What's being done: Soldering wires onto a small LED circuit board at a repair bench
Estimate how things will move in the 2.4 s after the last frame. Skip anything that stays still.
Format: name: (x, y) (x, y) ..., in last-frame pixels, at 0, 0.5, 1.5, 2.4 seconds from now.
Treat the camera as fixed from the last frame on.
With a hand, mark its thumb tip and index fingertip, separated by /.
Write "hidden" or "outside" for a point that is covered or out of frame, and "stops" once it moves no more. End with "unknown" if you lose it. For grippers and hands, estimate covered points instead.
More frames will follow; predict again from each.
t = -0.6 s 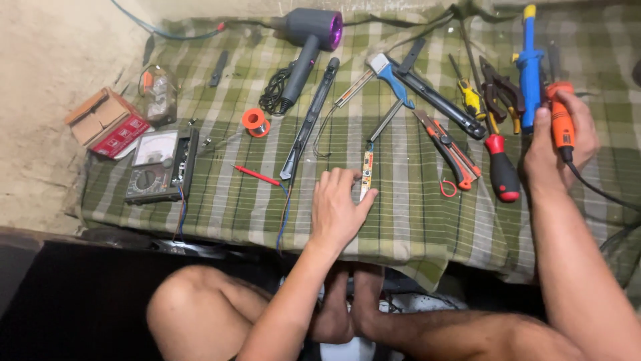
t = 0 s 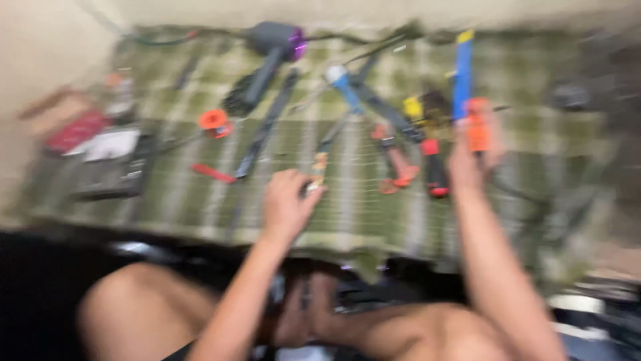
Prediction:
orange soldering iron: (478, 125) (471, 121) outside (633, 80)
right hand: (463, 118)/(470, 106) (459, 117)/(478, 100) outside (566, 116)/(579, 98)

